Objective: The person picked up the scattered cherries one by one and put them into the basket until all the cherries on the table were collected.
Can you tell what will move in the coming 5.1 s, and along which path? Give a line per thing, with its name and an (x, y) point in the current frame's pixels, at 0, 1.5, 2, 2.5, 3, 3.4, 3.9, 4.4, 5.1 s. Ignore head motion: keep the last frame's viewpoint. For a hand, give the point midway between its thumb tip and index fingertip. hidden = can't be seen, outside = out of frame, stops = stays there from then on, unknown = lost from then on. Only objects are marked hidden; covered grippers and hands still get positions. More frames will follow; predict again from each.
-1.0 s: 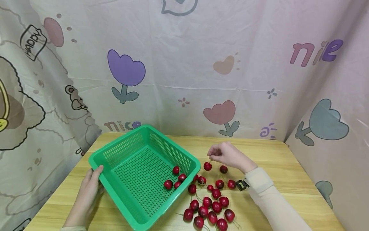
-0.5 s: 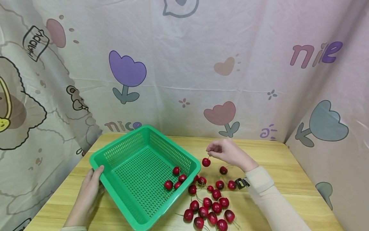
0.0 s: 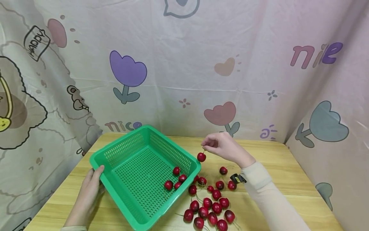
red cherry: (201, 157) (169, 175) stops
right hand: (199, 149) (174, 162) (184, 159) (196, 164) (202, 174) (199, 184) (197, 186) (198, 185) (199, 179)

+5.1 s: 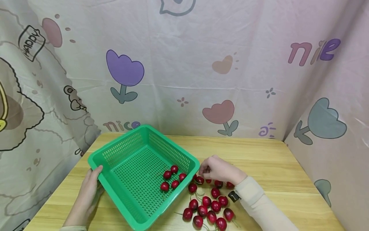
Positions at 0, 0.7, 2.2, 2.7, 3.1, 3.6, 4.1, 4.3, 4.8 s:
small red cherry: (208, 180) (207, 170) (188, 163) (177, 174) (175, 183) (170, 192) stops
right hand: (198, 178) (204, 167) (186, 160) (174, 172) (170, 179) (170, 180) (189, 171) (195, 171) (199, 185)

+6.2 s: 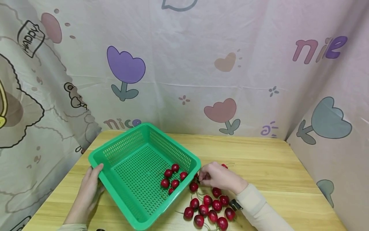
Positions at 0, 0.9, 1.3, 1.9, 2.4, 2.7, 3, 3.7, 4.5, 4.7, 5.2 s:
red cherry: (196, 176) (200, 176) (203, 173) (207, 164) (202, 156) (194, 158) (184, 164) (164, 187) (150, 198) stops
right hand: (198, 185) (201, 179) (203, 174) (208, 164) (202, 154) (193, 156) (182, 163) (160, 184) (176, 174) (183, 174) (197, 182)

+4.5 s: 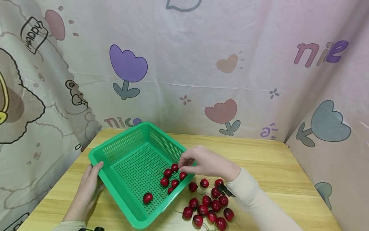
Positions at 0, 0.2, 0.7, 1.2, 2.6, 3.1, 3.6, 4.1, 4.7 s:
red cherry: (202, 210) (202, 210) (202, 210) (202, 210) (202, 211) (202, 210) (204, 202) (205, 195) (212, 180)
right hand: (176, 173) (183, 173) (196, 182) (199, 198) (199, 203) (198, 201) (199, 199) (201, 192) (210, 178)

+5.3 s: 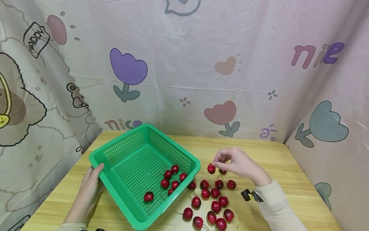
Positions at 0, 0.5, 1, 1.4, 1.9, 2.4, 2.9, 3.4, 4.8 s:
red cherry: (211, 169) (206, 161) (195, 160) (183, 167) (171, 181) (167, 190) (157, 199) stops
right hand: (210, 167) (206, 159) (194, 158) (180, 167) (166, 181) (163, 187) (175, 184) (191, 193) (192, 200)

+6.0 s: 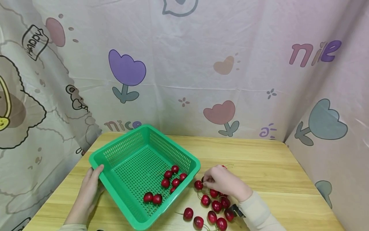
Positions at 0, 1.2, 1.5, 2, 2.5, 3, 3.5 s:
red cherry: (198, 185) (203, 161) (203, 157) (198, 154) (189, 152) (173, 161) (163, 174)
right hand: (201, 187) (206, 163) (207, 159) (202, 154) (193, 154) (176, 162) (166, 174)

